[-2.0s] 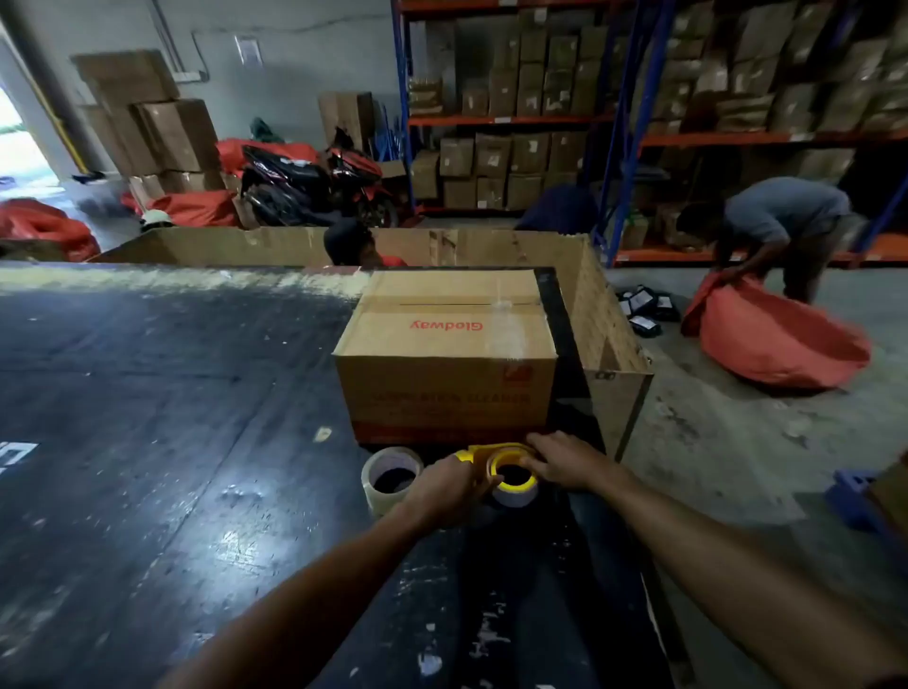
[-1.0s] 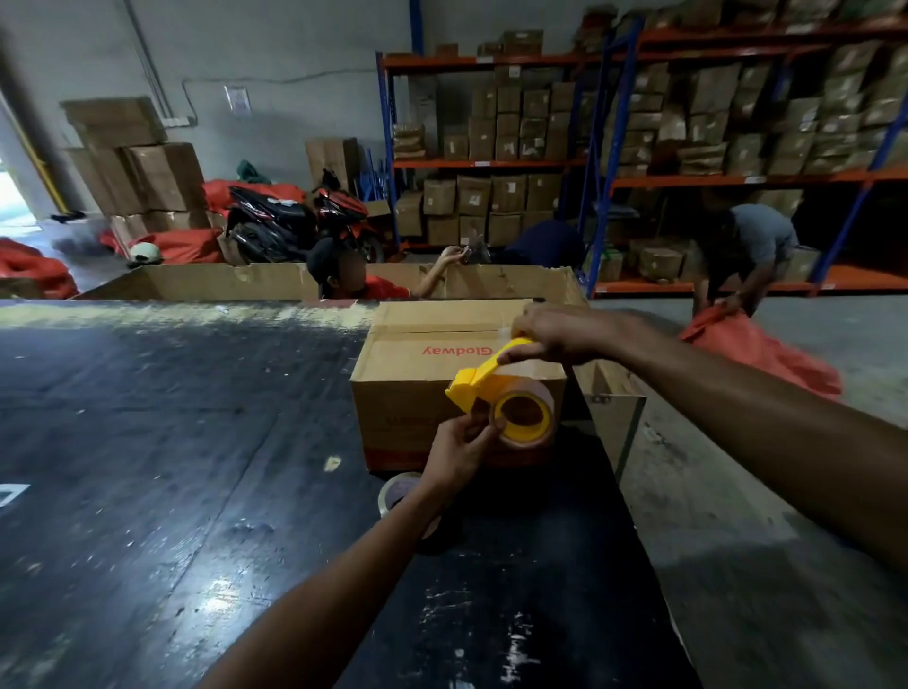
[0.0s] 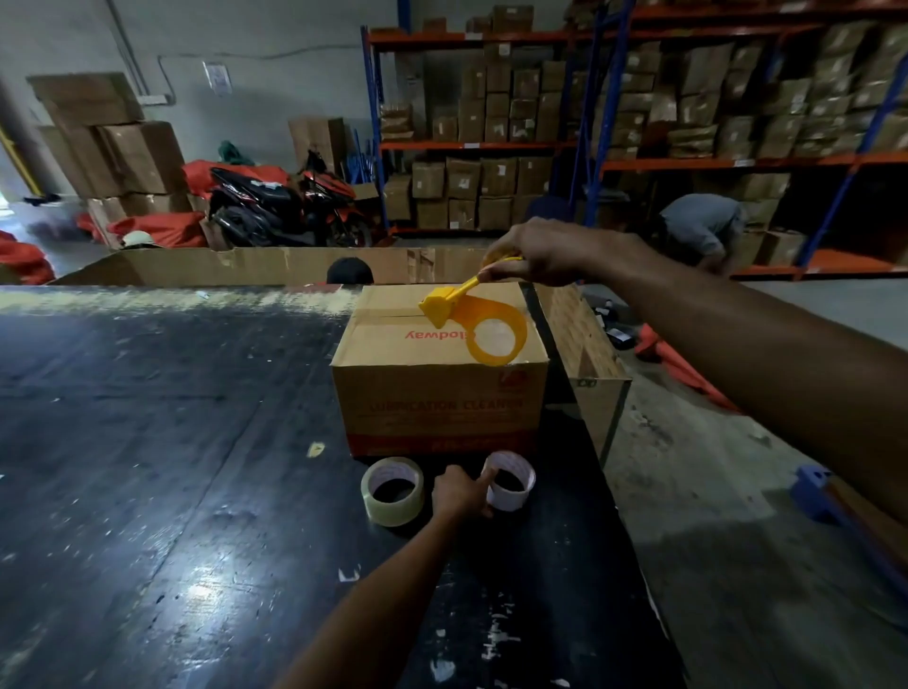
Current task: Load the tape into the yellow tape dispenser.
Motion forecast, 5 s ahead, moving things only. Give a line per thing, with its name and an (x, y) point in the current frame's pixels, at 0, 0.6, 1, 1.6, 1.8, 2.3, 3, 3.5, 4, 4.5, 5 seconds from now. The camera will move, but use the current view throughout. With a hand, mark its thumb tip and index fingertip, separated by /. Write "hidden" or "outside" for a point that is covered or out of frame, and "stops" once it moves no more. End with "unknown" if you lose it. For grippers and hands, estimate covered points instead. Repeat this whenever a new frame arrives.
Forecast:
yellow tape dispenser: (474, 313) (451, 331) (431, 333) (387, 286) (392, 281) (401, 279) (400, 260) (414, 263) (421, 270) (428, 289) (420, 286)
full roll of clear tape: (392, 492) (396, 486) (412, 416) (394, 329) (397, 323) (413, 316) (403, 304) (429, 307) (438, 311) (447, 325) (442, 321)
left hand: (495, 466)/(480, 497) (428, 502)/(364, 458) (441, 444)/(382, 385) (437, 342)/(355, 311) (444, 327)/(356, 303) (448, 331)/(380, 281) (447, 308)/(370, 298) (402, 280)/(412, 279) (395, 291)/(410, 290) (411, 308)/(416, 318) (403, 306)/(413, 309)
right hand: (483, 273)/(482, 275) (458, 297)/(462, 293) (438, 302)/(441, 298) (416, 281)/(420, 262) (415, 306)/(421, 282) (415, 301)/(424, 282) (422, 300)/(428, 272) (438, 286)/(435, 253) (445, 294)/(443, 257) (449, 307)/(446, 267) (443, 309)/(440, 270)

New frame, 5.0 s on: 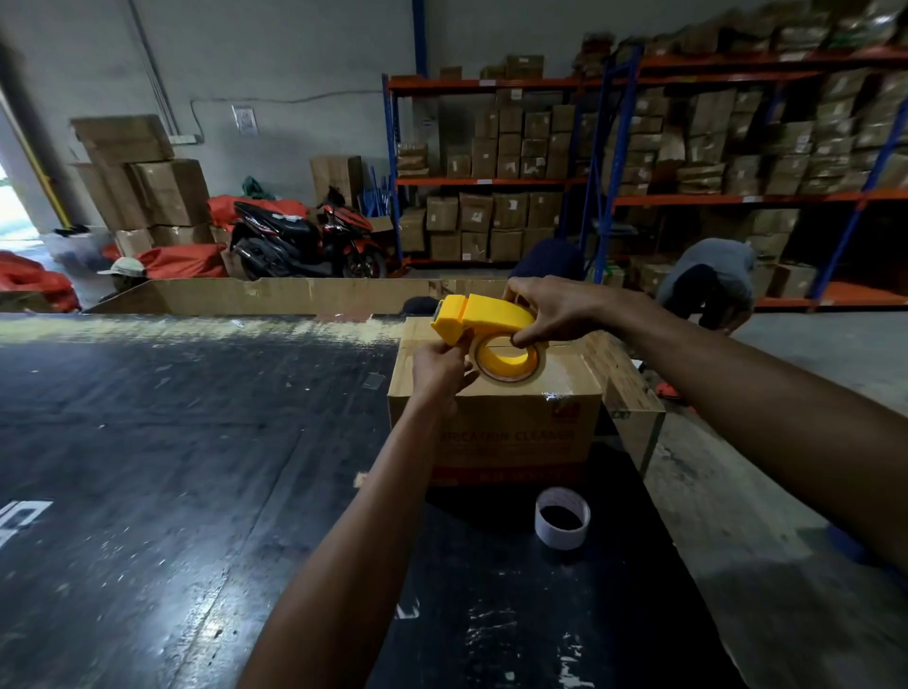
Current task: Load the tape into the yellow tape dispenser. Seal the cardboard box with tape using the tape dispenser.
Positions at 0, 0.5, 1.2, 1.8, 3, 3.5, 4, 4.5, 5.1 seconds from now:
yellow tape dispenser: (485, 320) (481, 323) (487, 329) (498, 337) (505, 344) (491, 340) (462, 360) (528, 354) (532, 351)
full roll of clear tape: (508, 354) (501, 359) (506, 366) (513, 378) (526, 385) (510, 385) (481, 409) (547, 393) (558, 370)
left hand: (468, 338)/(475, 342) (459, 344)/(462, 348) (468, 361)/(471, 354) (461, 346)/(466, 349) (460, 355)/(464, 357) (443, 324)/(449, 328) (467, 341)/(469, 349) (529, 336)/(531, 339) (533, 333)/(534, 337)
right hand: (510, 341)/(504, 304) (502, 341)/(498, 309) (507, 349)/(501, 313) (494, 363)/(490, 315) (505, 361)/(501, 312) (484, 363)/(491, 323) (449, 369)/(469, 327) (520, 354)/(540, 355) (527, 334)/(546, 331)

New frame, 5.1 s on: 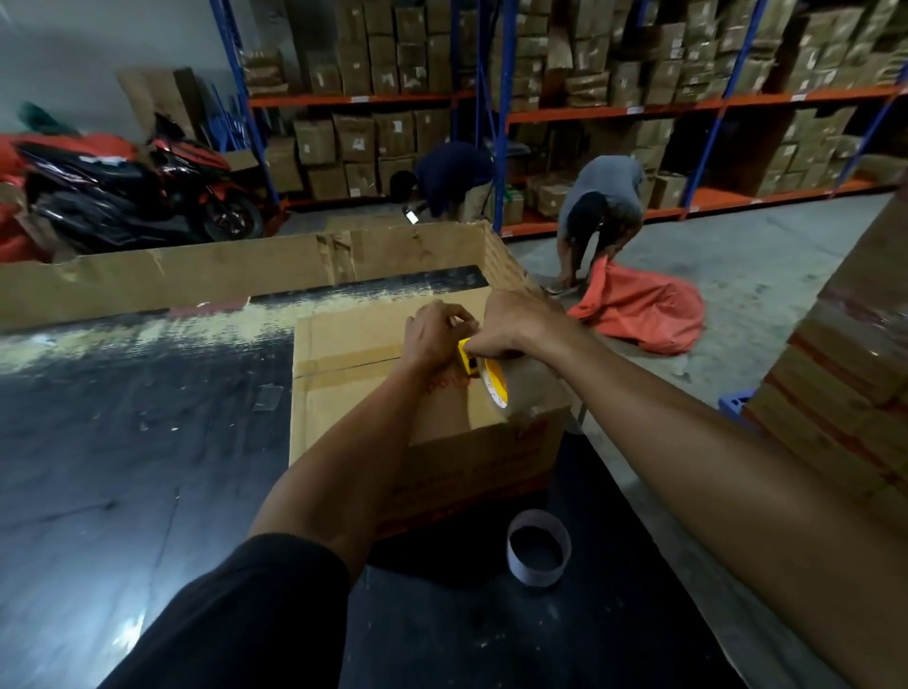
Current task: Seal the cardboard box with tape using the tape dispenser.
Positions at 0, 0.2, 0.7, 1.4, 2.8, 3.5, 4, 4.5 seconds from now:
yellow tape dispenser: (481, 365) (480, 363) (483, 362) (498, 390) (526, 435) (452, 556) (368, 586) (376, 567)
full roll of clear tape: (518, 386) (515, 379) (517, 376) (535, 406) (568, 466) (487, 586) (403, 605) (408, 589)
left hand: (471, 328)/(471, 329) (464, 325)/(459, 315) (456, 347)/(463, 339) (473, 367)/(473, 329) (498, 377)/(490, 340) (427, 363)/(434, 357) (359, 419)/(367, 381) (362, 411)/(359, 378)
right hand: (471, 343)/(495, 335) (469, 343)/(490, 327) (467, 345)/(491, 335) (482, 368)/(515, 340) (519, 419)/(564, 413) (463, 562)/(460, 539) (381, 576)/(377, 556) (410, 557)/(388, 540)

